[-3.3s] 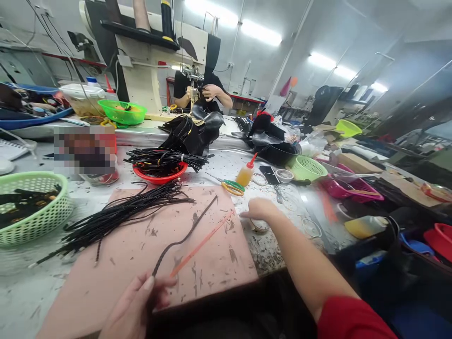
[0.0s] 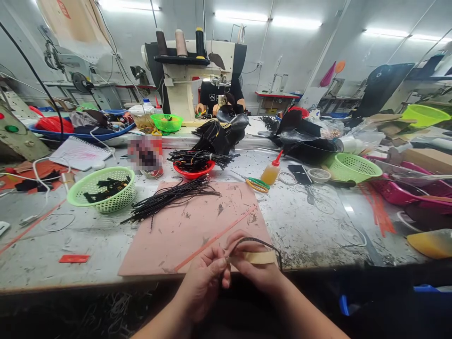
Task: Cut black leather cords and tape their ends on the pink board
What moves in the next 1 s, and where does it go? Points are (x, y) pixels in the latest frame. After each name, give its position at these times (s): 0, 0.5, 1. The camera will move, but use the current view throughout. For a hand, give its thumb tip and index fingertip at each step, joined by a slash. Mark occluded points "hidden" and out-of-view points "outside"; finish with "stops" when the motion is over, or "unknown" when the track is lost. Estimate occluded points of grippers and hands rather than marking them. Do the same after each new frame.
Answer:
black leather cord: (261, 242) (257, 251) (268, 214)
flat wooden stick: (257, 257) (255, 255) (269, 232)
left hand: (229, 258)/(229, 256) (230, 260)/(227, 267) (223, 250)/(216, 259)
right hand: (231, 259)/(226, 261) (229, 257)/(234, 259) (247, 230)/(244, 231)

